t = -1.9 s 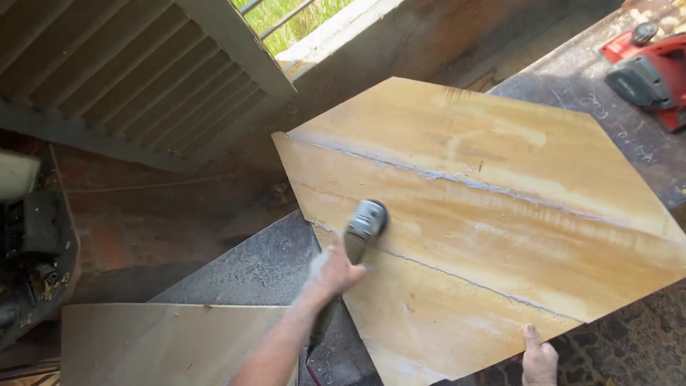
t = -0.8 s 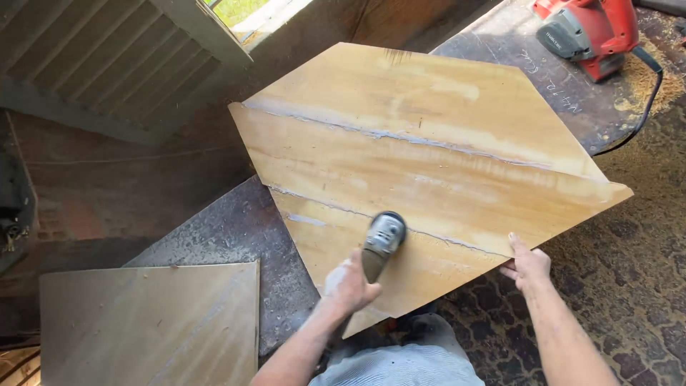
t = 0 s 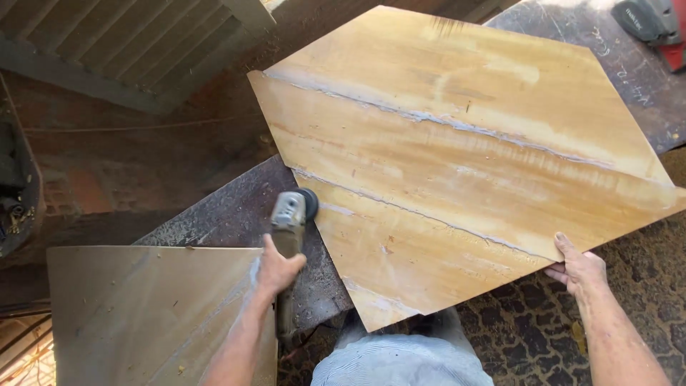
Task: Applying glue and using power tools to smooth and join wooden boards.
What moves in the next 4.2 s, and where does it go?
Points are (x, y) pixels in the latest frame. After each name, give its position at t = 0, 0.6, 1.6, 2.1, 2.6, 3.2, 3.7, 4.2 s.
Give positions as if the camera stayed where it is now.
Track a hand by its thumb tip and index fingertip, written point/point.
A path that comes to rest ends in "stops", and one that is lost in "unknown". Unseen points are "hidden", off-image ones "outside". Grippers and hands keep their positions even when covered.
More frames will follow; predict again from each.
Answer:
grey angle grinder with sanding disc: (287, 227) (459, 267) (520, 268) (383, 238) (467, 273) (405, 284) (363, 278) (376, 304)
large hexagonal glued wooden panel: (456, 161) (411, 151) (433, 166) (423, 155) (430, 155) (436, 151) (431, 154) (443, 145)
left hand: (303, 259)/(273, 239) (448, 315)/(428, 281) (504, 313)/(483, 278) (395, 284)/(365, 260) (460, 321)/(441, 288) (397, 329)/(369, 298) (370, 324)/(342, 301) (385, 355)/(357, 326)
right hand: (557, 236)/(555, 242) (556, 232)/(549, 243) (563, 225)/(562, 232) (571, 221)/(565, 228) (573, 219)/(568, 226) (577, 218)/(572, 224) (582, 217)/(577, 224) (576, 222)/(577, 231)

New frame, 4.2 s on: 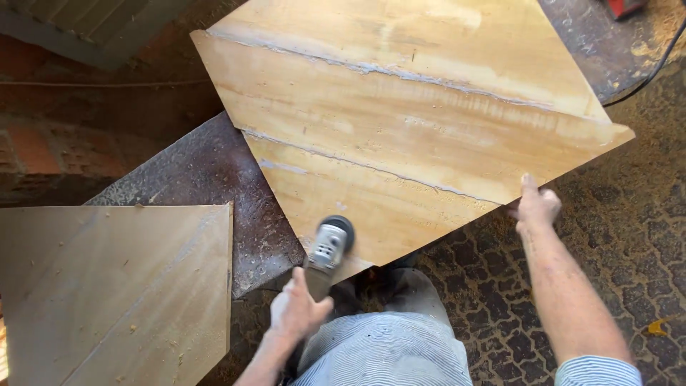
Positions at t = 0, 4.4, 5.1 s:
grey angle grinder with sanding disc: (326, 254) (197, 342) (197, 342)
large hexagonal glued wooden panel: (402, 102) (375, 110) (375, 110)
left hand: (331, 302)/(305, 275) outside/(680, 253) outside
right hand: (523, 177)/(525, 187) outside (671, 208)/(646, 201)

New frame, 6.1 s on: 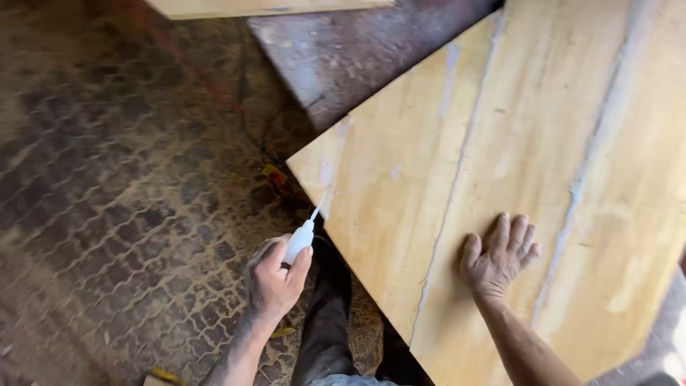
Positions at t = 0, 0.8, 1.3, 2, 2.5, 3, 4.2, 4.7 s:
small white glue bottle: (299, 242) (396, 165) (389, 189) (372, 239) (365, 271) (357, 302) (339, 342) (366, 268)
left hand: (308, 255)/(297, 244) (410, 168)/(400, 165) (405, 189)/(395, 189) (391, 236)/(385, 232) (385, 265)/(379, 261) (379, 294)/(371, 293) (359, 342)/(347, 340) (380, 271)/(372, 267)

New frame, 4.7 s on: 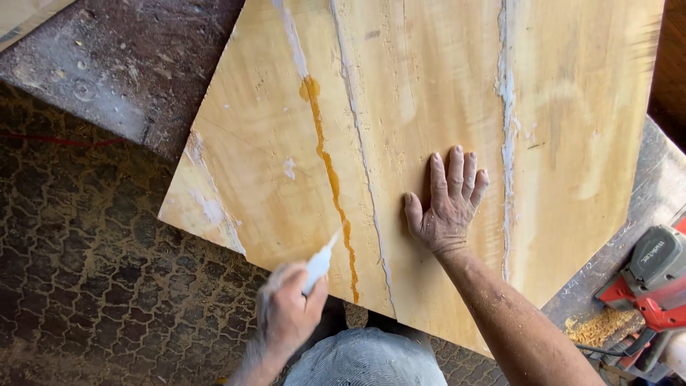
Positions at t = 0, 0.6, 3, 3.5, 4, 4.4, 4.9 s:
small white glue bottle: (317, 267) (306, 246) outside hidden hidden hidden hidden
red electric planer: (652, 281) (652, 281) (652, 281) (674, 276) (648, 330) outside outside
large hexagonal glued wooden panel: (439, 107) (439, 107) (375, 139) (386, 129) stops
left hand: (322, 279)/(313, 277) (313, 253)/(303, 254) (378, 314)/(377, 304) (336, 334)/(323, 339) outside/(553, 385) outside outside

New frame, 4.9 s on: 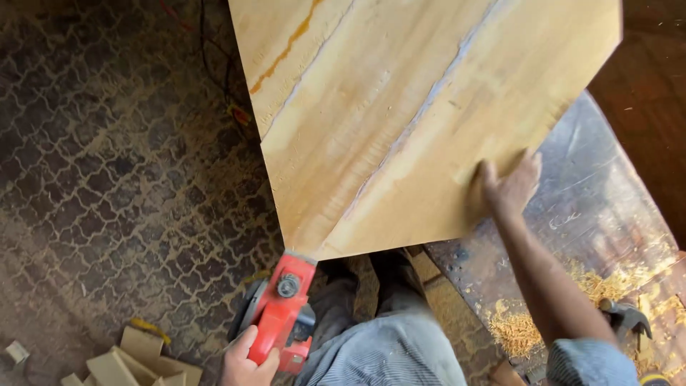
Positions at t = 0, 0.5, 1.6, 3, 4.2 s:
red electric planer: (279, 313) (318, 268) (453, 77) (269, 342) (359, 205)
left hand: (275, 346)/(262, 327) (312, 300)/(303, 293) (452, 96)/(443, 92) unknown
right hand: (482, 169)/(525, 154) (490, 157)/(537, 147) (475, 167)/(520, 152) (294, 330)/(306, 316) (475, 169)/(521, 148)

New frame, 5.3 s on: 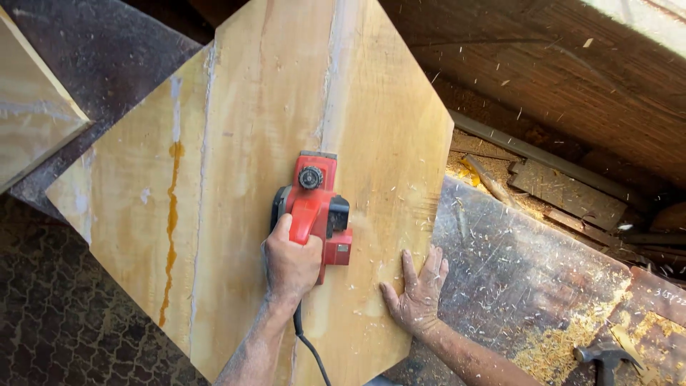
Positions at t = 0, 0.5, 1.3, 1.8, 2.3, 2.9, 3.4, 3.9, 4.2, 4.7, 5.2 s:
red electric planer: (311, 212) (323, 130) (344, 27) (262, 380) outside (292, 375) (298, 308) (304, 252) (307, 225) (315, 174) (320, 123)
left hand: (308, 236)/(303, 234) (320, 137)/(316, 135) (333, 13)/outside outside outside outside (295, 343)/(287, 345) (301, 285)/(294, 286) (304, 256)/(298, 256) (311, 192)/(305, 192) (315, 128)/(308, 125)
right hand: (383, 287)/(408, 253) (383, 291)/(408, 256) (385, 283)/(409, 252) (391, 269)/(408, 243) (402, 231)/(440, 203) (393, 247)/(434, 214) (389, 254)/(427, 219) (389, 256)/(425, 221) stops

